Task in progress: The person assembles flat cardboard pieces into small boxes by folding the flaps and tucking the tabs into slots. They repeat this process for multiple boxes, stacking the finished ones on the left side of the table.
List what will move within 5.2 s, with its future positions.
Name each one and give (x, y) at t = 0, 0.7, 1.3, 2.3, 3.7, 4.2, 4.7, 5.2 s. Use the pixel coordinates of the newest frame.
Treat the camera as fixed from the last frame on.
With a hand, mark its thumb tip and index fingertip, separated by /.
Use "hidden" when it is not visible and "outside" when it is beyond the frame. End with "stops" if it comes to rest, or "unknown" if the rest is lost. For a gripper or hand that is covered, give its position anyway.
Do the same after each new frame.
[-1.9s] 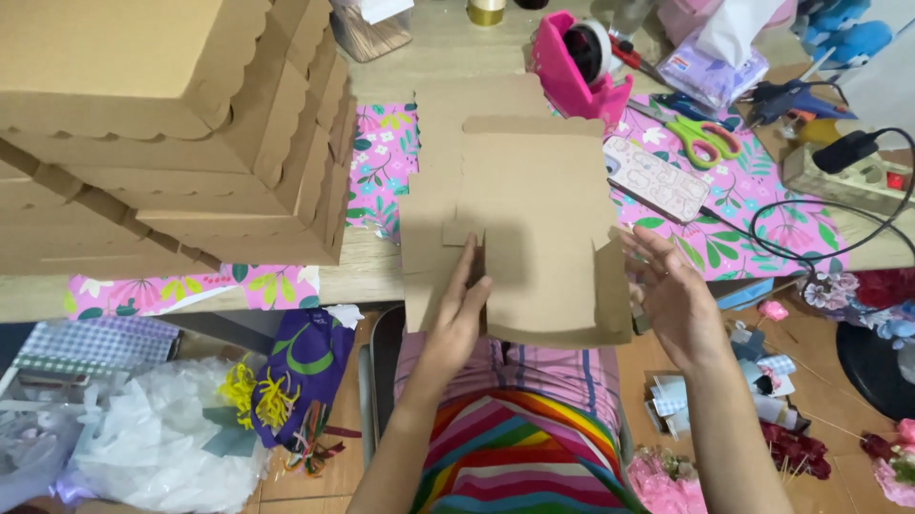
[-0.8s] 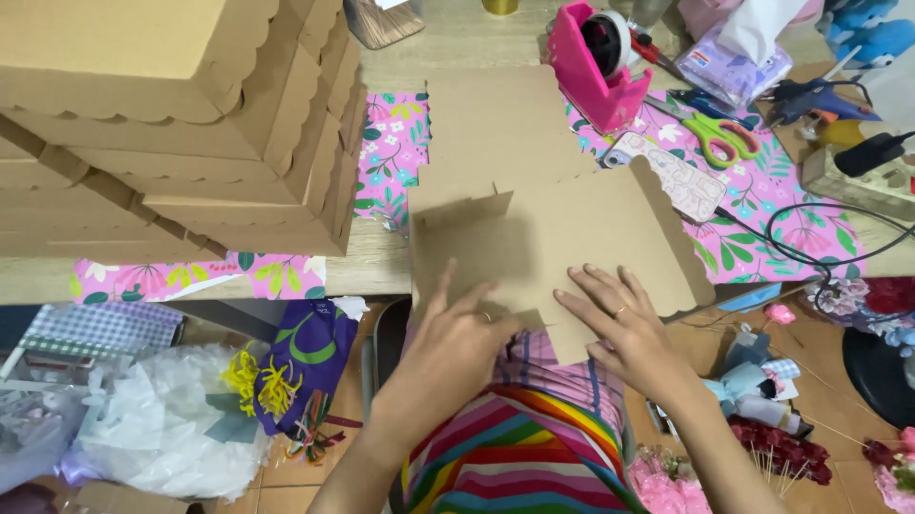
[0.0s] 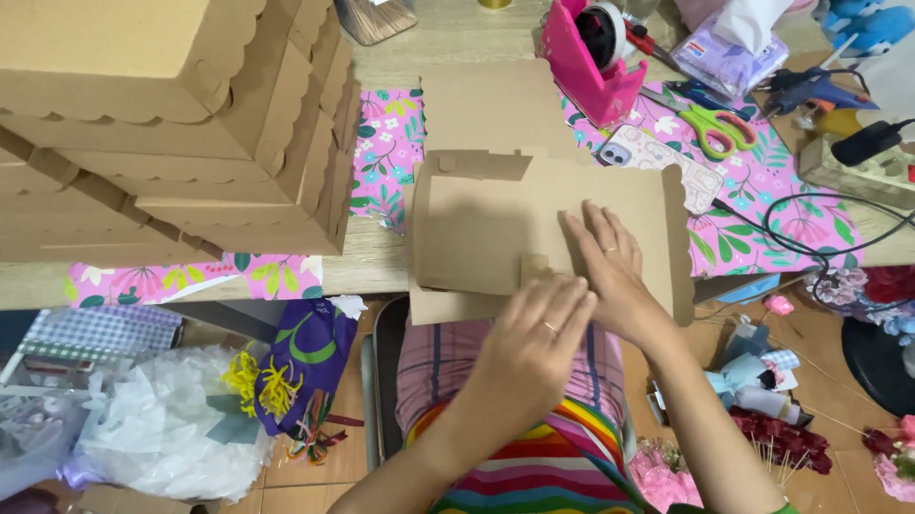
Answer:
brown cardboard box blank with scalloped lid: (550, 240) (548, 237) (551, 235) (516, 246) stops
left hand: (570, 327)/(592, 295) (562, 324)/(558, 282) (571, 333)/(560, 286) (575, 343)/(564, 274) (582, 340)/(565, 271) stops
right hand: (574, 282)/(563, 216) (549, 171)/(542, 148) (549, 231)/(525, 214) (607, 192)/(602, 174) (611, 212)/(605, 167) (618, 201)/(606, 179) (591, 234)/(569, 214) (589, 304)/(589, 260)

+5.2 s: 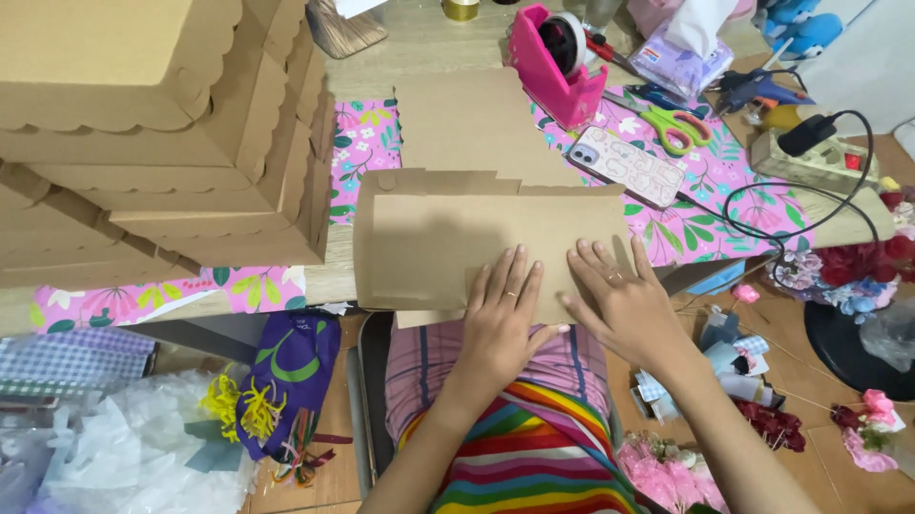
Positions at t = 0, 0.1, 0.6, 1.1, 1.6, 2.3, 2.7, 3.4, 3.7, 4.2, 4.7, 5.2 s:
brown cardboard box blank with scalloped lid: (493, 246) (491, 245) (489, 238) (496, 242) (493, 246) (497, 243) (498, 237) (548, 211) (539, 231) (543, 242) stops
left hand: (563, 330)/(541, 265) (567, 329)/(540, 268) (553, 285)/(538, 265) (542, 282)/(535, 247) (541, 284)/(537, 247) (560, 294)/(552, 253) (469, 324)/(457, 286) (507, 294)/(503, 291) (519, 256)/(506, 257) (490, 181)/(507, 136) (504, 177)/(521, 187) (540, 181)/(534, 186)
right hand: (568, 295)/(565, 254) (561, 330)/(567, 276) (573, 296)/(583, 294) (541, 322)/(534, 277) (568, 325)/(553, 279) (565, 317)/(570, 259) (594, 304)/(597, 278) (576, 275)/(578, 286) (570, 288)/(576, 292) (569, 314)/(577, 314) (566, 304)/(578, 305) (559, 298)/(573, 307)

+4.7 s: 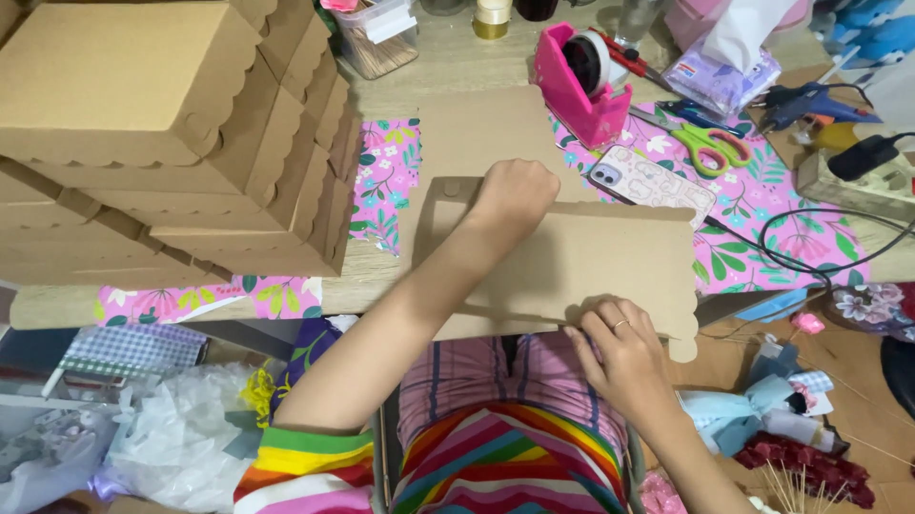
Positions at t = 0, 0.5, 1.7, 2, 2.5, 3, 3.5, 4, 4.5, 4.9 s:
brown cardboard box blank with scalloped lid: (558, 264) (558, 262) (552, 221) (551, 221) (539, 229) (538, 229) (551, 226) (528, 254) (537, 248) (567, 227)
left hand: (520, 196)/(538, 206) (553, 203)/(547, 206) (499, 196)/(497, 170) (515, 188)/(504, 170) (520, 173)/(513, 161) (506, 176)/(496, 177) (511, 176)/(501, 160) (501, 182)/(504, 147) (517, 170)/(522, 154) (582, 294)/(565, 291)
right hand: (570, 329)/(584, 330) (565, 323)/(579, 332) (558, 303)/(560, 298) (578, 303)/(569, 302) (569, 309)/(559, 310) (642, 316)/(665, 314) (628, 276)/(637, 245) (583, 287)/(575, 297) (596, 282)/(577, 298) (621, 271)/(600, 272)

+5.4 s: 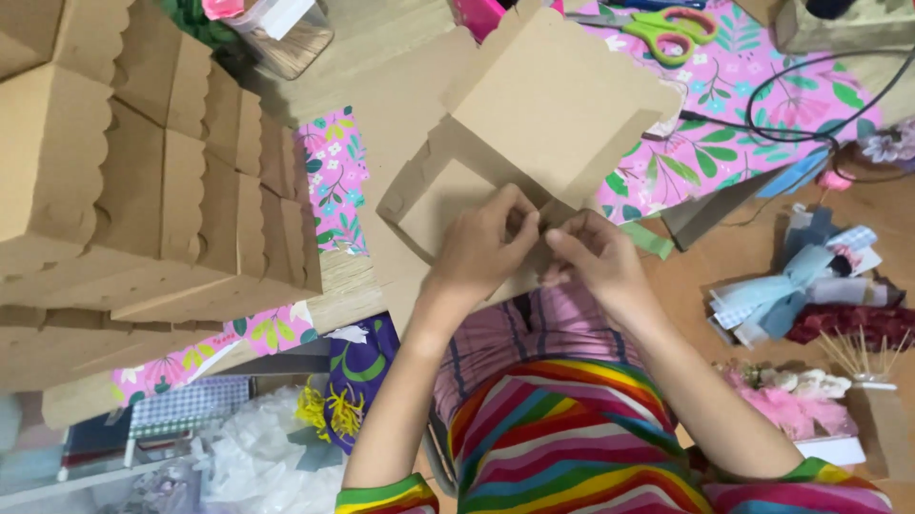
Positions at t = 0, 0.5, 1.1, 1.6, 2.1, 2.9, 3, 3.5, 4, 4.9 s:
brown cardboard box blank with scalloped lid: (515, 157) (515, 145) (510, 149) (506, 145) (517, 146) (522, 155) (521, 154) (521, 160) (503, 160) (456, 166)
left hand: (538, 217)/(531, 226) (532, 213)/(533, 212) (526, 213)/(533, 217) (522, 212)/(529, 215) (528, 215)/(531, 215) (543, 226)/(539, 233) (541, 224)/(539, 231) (551, 237)/(552, 239) (555, 242)/(549, 198) (379, 214)/(415, 188)
right hand: (548, 234)/(551, 236) (540, 240)/(540, 241) (540, 246)/(538, 243) (538, 247)/(535, 245) (539, 245)/(538, 243) (539, 241)/(537, 245) (548, 238)/(542, 244) (552, 239)/(554, 249) (568, 220)/(563, 226) (535, 255)/(536, 248)

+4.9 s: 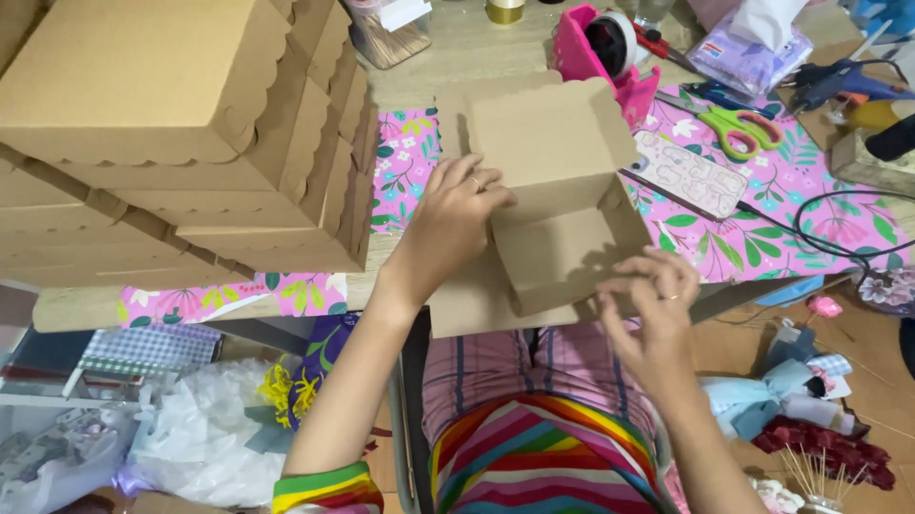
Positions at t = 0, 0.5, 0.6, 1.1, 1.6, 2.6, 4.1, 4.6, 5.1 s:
brown cardboard box blank with scalloped lid: (555, 193) (566, 206) (565, 213) (574, 226) (574, 223) (578, 226) (571, 228) (558, 217) (553, 216)
left hand: (465, 215)/(508, 202) (543, 248)/(552, 253) (556, 266)/(563, 270) (616, 274)/(619, 269) (611, 268)/(607, 269) (608, 277)/(604, 275) (623, 294)/(612, 281) (594, 304)/(595, 260) (538, 364)/(522, 322)
right hand: (602, 295)/(606, 289) (708, 260)/(709, 224) (728, 253)/(736, 237) (625, 277)/(644, 277) (631, 274)/(637, 275) (610, 280)/(614, 284) (611, 286)/(613, 285) (649, 273)/(643, 267) (568, 318)/(552, 303)

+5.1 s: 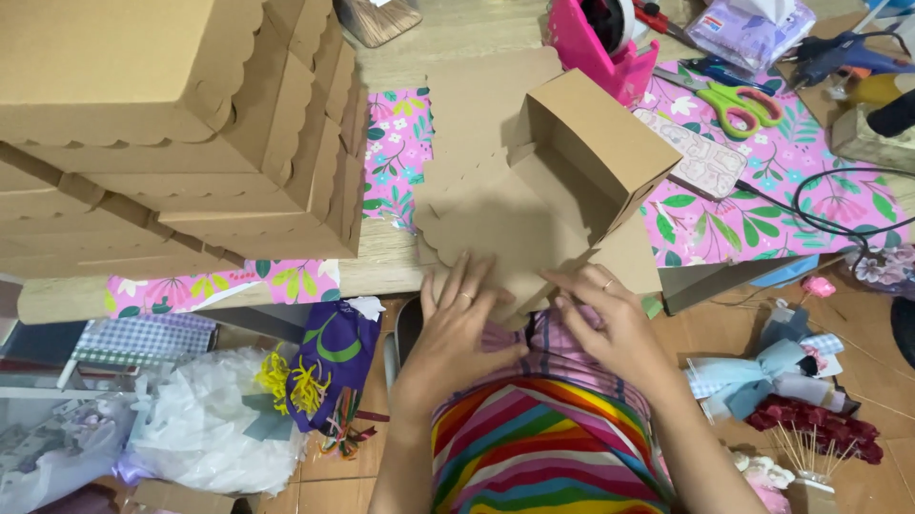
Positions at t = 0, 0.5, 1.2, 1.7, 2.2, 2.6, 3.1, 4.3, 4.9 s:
brown cardboard box blank with scalloped lid: (543, 197) (540, 190) (553, 171) (563, 172) (557, 170) (553, 174) (554, 177) (552, 178) (565, 199)
left hand: (529, 348)/(512, 306) (521, 318)/(506, 312) (552, 279)/(549, 285) (561, 292)/(557, 291) (559, 287)/(561, 284) (553, 288)/(560, 285) (553, 297)/(558, 293) (563, 306)/(564, 302) (465, 265)/(486, 242)
right hand: (559, 301)/(543, 286) (542, 299)/(540, 301) (569, 285)/(602, 243) (567, 286)/(604, 248) (570, 285)/(596, 250) (580, 295)/(577, 289) (573, 295)/(569, 298) (573, 288)/(572, 292) (614, 303)/(626, 315)

